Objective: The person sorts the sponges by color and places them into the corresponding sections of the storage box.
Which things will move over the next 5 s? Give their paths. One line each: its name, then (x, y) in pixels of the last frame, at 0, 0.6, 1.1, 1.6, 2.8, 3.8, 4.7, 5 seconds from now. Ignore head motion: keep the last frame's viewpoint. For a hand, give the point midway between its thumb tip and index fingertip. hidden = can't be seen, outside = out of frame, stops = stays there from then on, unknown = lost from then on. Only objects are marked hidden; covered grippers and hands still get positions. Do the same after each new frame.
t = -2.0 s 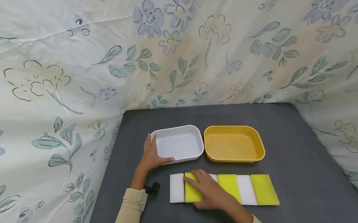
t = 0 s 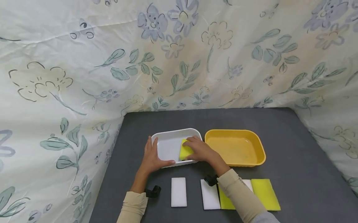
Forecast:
yellow sponge: (187, 150) (180, 151) (170, 152) (164, 151) stops
yellow sponge: (225, 199) (225, 199) (225, 199) (225, 199) (225, 199) (225, 199) (222, 181) (221, 180)
right hand: (185, 153) (180, 156) (170, 159) (162, 158) (177, 161) (207, 192) (217, 190) (217, 198)

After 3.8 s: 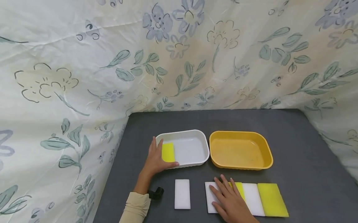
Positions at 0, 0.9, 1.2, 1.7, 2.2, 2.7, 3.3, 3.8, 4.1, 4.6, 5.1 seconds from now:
yellow sponge: (238, 190) (230, 197) (230, 198) (231, 199) (229, 195) (216, 181) (201, 166) (193, 158) (190, 155) (188, 153) (185, 150)
right hand: (212, 196) (222, 194) (222, 203) (222, 207) (222, 204) (209, 189) (196, 173) (191, 165) (190, 162) (187, 158) (181, 158)

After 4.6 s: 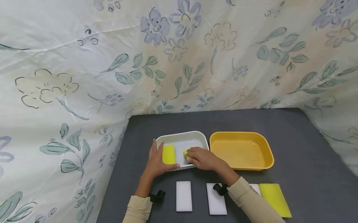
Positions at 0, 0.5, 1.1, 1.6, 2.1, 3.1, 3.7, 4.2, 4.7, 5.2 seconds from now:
yellow sponge: (189, 155) (186, 152) (182, 151) (178, 152) (180, 152) stops
yellow sponge: (275, 199) (275, 199) (275, 199) (275, 199) (275, 199) (275, 199) (275, 199) (273, 196) (273, 196) (274, 192)
right hand: (188, 160) (182, 160) (178, 158) (175, 157) (176, 157) (231, 182) (266, 185) (264, 193) (265, 194) (272, 191)

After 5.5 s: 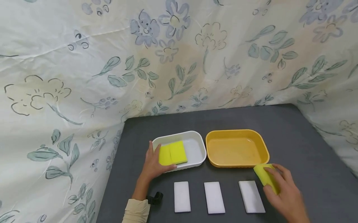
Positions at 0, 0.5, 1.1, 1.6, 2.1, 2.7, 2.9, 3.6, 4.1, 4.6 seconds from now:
yellow sponge: (267, 178) (217, 168) (198, 161) (196, 155) (195, 155) stops
right hand: (267, 177) (219, 171) (195, 166) (195, 159) (194, 158) (193, 156) (193, 156) (191, 155) (190, 154) (204, 158)

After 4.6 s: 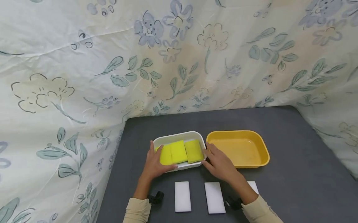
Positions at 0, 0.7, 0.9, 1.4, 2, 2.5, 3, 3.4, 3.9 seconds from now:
white sponge: (182, 196) (182, 196) (182, 196) (182, 196) (186, 196) (200, 187) (213, 176) (216, 169) (221, 162)
left hand: (170, 156) (170, 157) (176, 163) (189, 206) (190, 204) (204, 196) (218, 183) (221, 176) (225, 168)
right hand: (205, 156) (256, 156) (256, 156) (255, 157) stops

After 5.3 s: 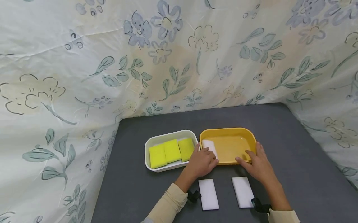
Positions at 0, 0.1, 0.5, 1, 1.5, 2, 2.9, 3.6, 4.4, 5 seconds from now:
white sponge: (209, 194) (209, 194) (209, 194) (209, 194) (209, 194) (211, 194) (217, 185) (230, 166) (230, 160) (228, 155)
left hand: (218, 161) (217, 161) (219, 161) (216, 161) (215, 188) (218, 200) (222, 193) (234, 172) (233, 160) (233, 159)

